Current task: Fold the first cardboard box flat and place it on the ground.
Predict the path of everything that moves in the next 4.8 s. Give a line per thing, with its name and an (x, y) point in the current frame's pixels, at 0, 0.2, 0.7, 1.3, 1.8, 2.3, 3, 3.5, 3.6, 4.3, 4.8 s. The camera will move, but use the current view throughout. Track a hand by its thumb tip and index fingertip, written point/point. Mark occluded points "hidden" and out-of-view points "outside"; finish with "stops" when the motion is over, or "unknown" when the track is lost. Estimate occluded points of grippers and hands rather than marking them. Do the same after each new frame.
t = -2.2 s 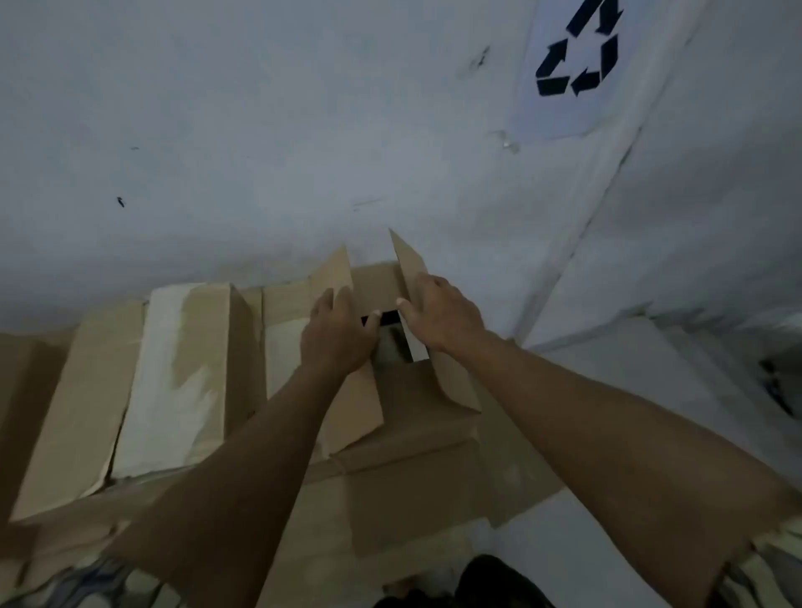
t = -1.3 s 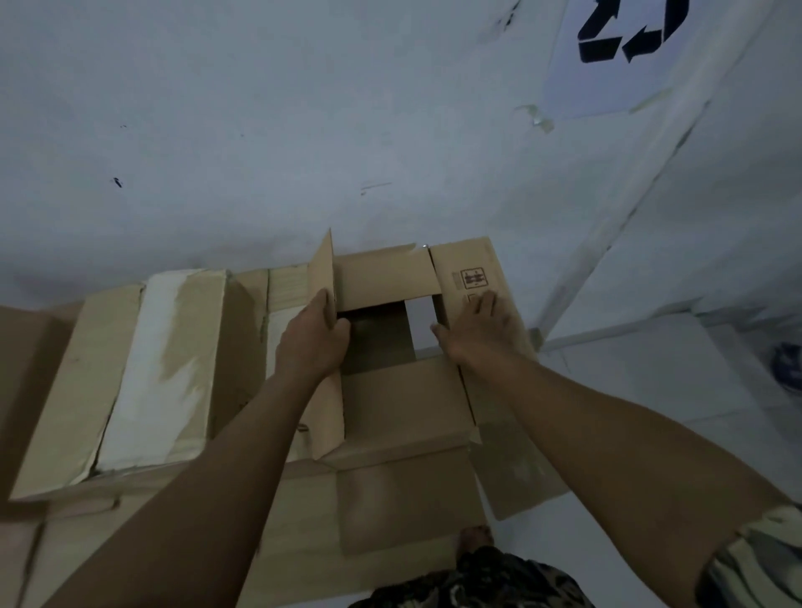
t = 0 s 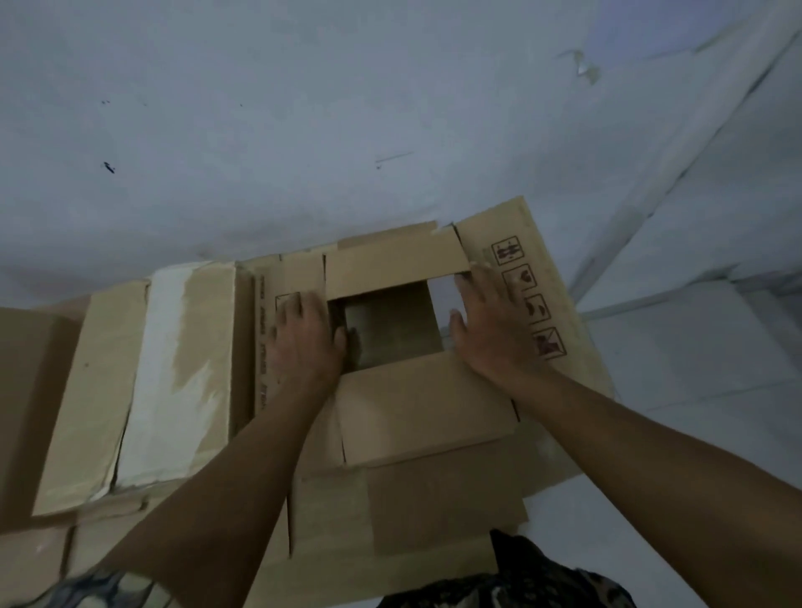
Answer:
brown cardboard box with handling symbols: (406, 351) (402, 352) (386, 360) (397, 371) (406, 366) (394, 372) (419, 384) (425, 388) (414, 394) (455, 429) (462, 405)
left hand: (341, 328)/(314, 305) (371, 315)/(364, 281) (371, 258)/(379, 242) (389, 258)/(377, 203) (393, 253)/(379, 254) (358, 282)/(347, 252) (305, 291)/(290, 292) (399, 304)/(405, 295) (400, 320)/(420, 333) (329, 363)/(318, 356) (304, 294)/(371, 324)
right hand: (454, 311)/(461, 274) (446, 315)/(458, 290) (403, 370)/(440, 378) (394, 498)/(429, 452) (400, 466)/(453, 453) (485, 387)/(505, 374) (570, 302)/(546, 314) (506, 256)/(485, 256) (480, 255)/(463, 254) (521, 293)/(511, 255) (571, 272)/(547, 236)

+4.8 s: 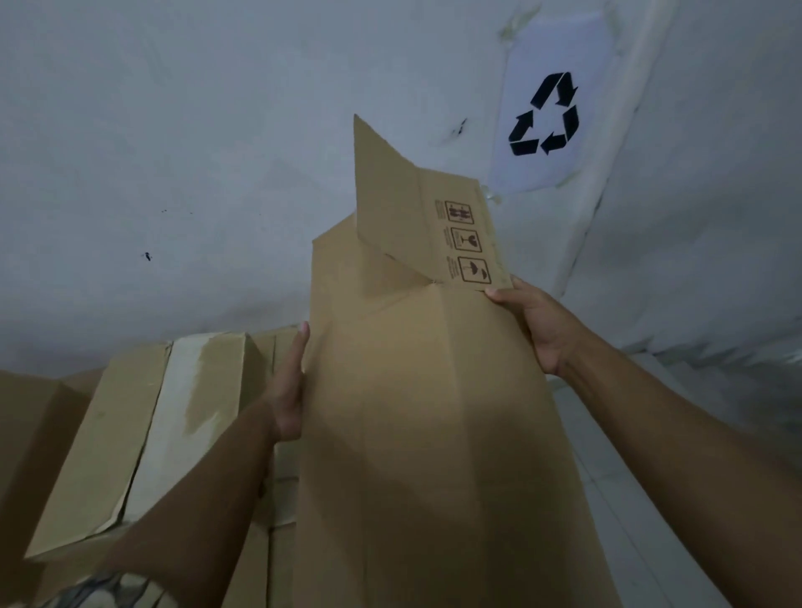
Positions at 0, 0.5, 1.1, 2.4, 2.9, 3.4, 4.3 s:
brown cardboard box with handling symbols: (426, 401) (394, 431) (381, 428) (508, 395) (600, 432) (568, 460) (509, 479)
left hand: (310, 325)/(355, 354) (301, 362)/(297, 397) (312, 392)/(282, 392) (419, 346)/(410, 359) (514, 385)/(502, 396) (498, 432)/(490, 442) (457, 455)/(443, 454)
right hand: (483, 296)/(468, 279) (452, 342)/(448, 334) (424, 357)/(444, 361) (532, 330)/(540, 337) (627, 378)/(632, 376) (580, 411)/(582, 410) (521, 435)/(526, 431)

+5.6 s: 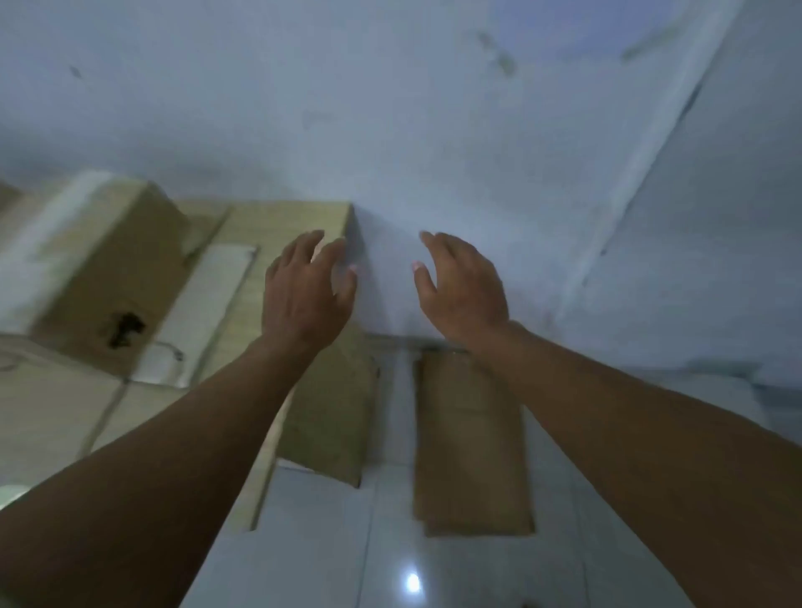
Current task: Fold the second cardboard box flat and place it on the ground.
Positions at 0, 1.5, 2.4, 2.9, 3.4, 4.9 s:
PICO cardboard box with white patches: (94, 282) (70, 272) (102, 274) (65, 267) (84, 272) (63, 288)
left hand: (350, 268)/(337, 239) outside outside/(2, 225) outside outside (6, 141)/(16, 120)
right hand: (421, 265)/(429, 237) outside/(62, 232) (67, 250)/(140, 241) (88, 266)/(118, 283) (72, 259)/(112, 260) outside

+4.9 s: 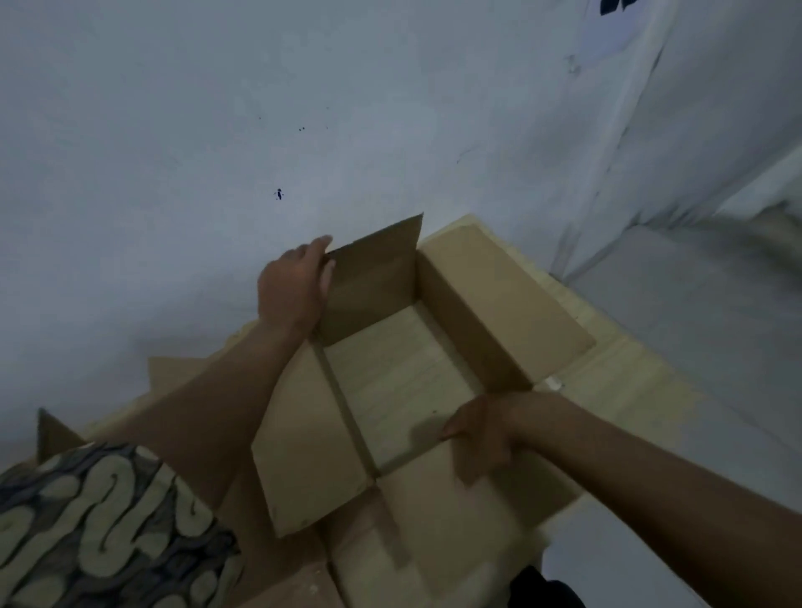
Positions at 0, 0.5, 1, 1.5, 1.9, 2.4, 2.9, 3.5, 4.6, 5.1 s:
PICO cardboard box with white patches: (407, 382) (408, 373) (409, 370) (417, 361) (442, 355) (467, 373) (501, 390) (592, 370) (504, 397) (483, 387)
left hand: (329, 265)/(324, 243) (362, 289)/(337, 278) (352, 287)/(331, 276) (306, 340)/(244, 372) (288, 337)/(284, 338) (448, 342)/(469, 321) (537, 383)/(526, 350) (403, 357)/(388, 386) (401, 417)/(405, 456) (425, 395)/(393, 371)
right hand: (456, 481)/(450, 447) (450, 461)/(474, 437) (428, 417)/(444, 406) (496, 286)/(533, 259) (516, 252)/(523, 264) (502, 238)/(482, 244) (496, 328)/(484, 295) (634, 233)/(599, 233) (527, 315)/(532, 311) (511, 319)/(510, 285)

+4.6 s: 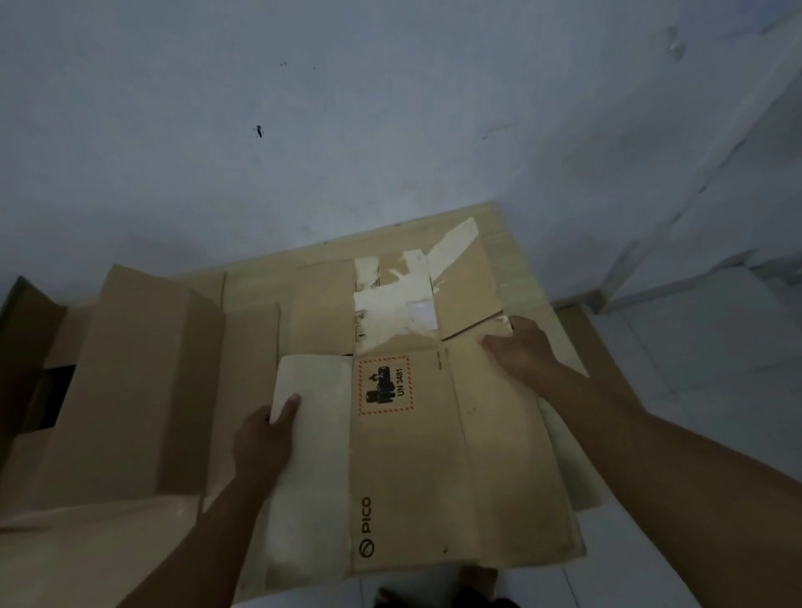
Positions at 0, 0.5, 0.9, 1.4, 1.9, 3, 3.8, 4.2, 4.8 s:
PICO cardboard box with white patches: (414, 407) (416, 402) (415, 406) (416, 408) (426, 403) (716, 381) (618, 396) (581, 414) (554, 396)
left hand: (297, 389)/(295, 425) (348, 376)/(328, 342) (385, 352)/(362, 320) (360, 342)/(307, 344) (340, 335)/(310, 343) (715, 276)/(675, 280) (607, 343)/(584, 346) (566, 376)/(550, 380) (531, 363)/(510, 365)
right hand: (477, 333)/(493, 330) (469, 331)/(485, 293) (438, 341)/(450, 308) (456, 322)/(505, 310) (481, 308)/(507, 319) outside (699, 323)/(710, 329) (642, 363)/(651, 367) (605, 346)/(615, 340)

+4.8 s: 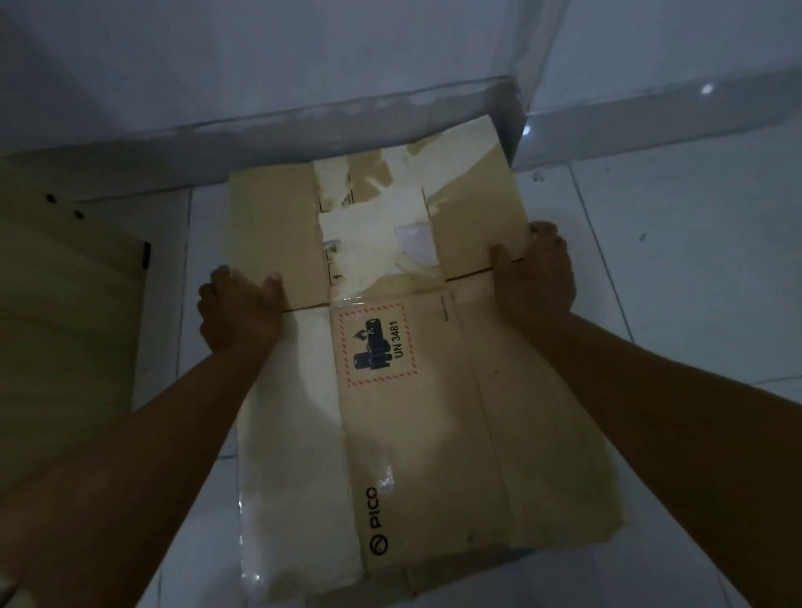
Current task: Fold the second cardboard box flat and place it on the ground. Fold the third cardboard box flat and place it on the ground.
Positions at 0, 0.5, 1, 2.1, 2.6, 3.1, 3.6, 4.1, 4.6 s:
PICO cardboard box with white patches: (403, 357) (400, 357) (388, 340) (388, 340) hidden hidden hidden hidden hidden
left hand: (275, 272)/(222, 270) (338, 287)/(302, 256) unknown
right hand: (495, 242)/(533, 230) (450, 280)/(467, 243) unknown

